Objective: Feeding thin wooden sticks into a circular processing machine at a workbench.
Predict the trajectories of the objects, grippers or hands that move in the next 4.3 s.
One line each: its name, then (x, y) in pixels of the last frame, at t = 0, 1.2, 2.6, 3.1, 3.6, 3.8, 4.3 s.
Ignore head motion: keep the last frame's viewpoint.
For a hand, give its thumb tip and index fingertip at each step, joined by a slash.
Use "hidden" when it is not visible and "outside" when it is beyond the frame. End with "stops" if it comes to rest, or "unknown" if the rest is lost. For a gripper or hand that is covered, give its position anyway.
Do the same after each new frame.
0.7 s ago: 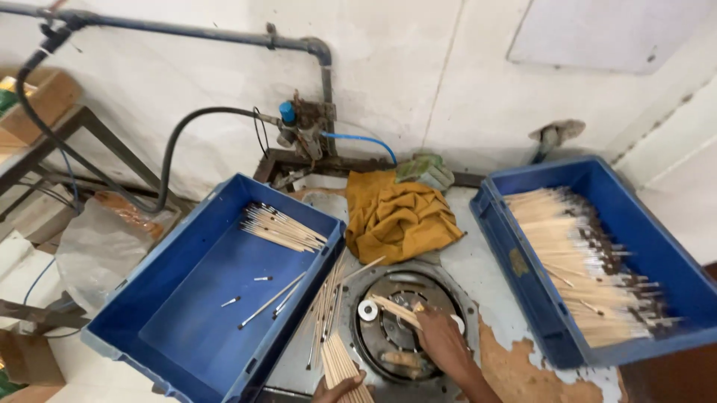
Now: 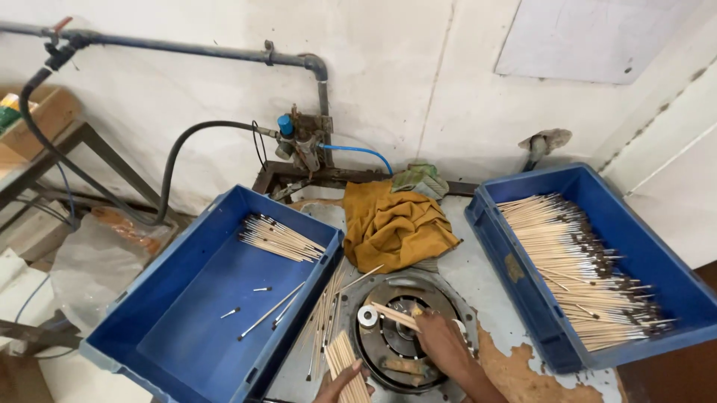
large bundle of wooden sticks: (346, 369) (348, 392) (350, 384) (351, 389) (349, 385) (348, 389) (359, 380)
small bunch of wooden sticks: (398, 317) (398, 321) (400, 318) (398, 338) (398, 321) (397, 320) (416, 316)
left hand: (355, 361)/(351, 361) (360, 389)/(352, 376) (359, 375)/(353, 367) (369, 396)/(360, 371) (354, 364)/(342, 361) (358, 385)/(354, 374) (376, 388)/(370, 361)
right hand: (418, 327)/(419, 323) (415, 337)/(414, 327) (423, 330)/(423, 322) (405, 353)/(400, 338) (419, 336)/(421, 330) (413, 331)/(415, 323) (415, 346)/(413, 341)

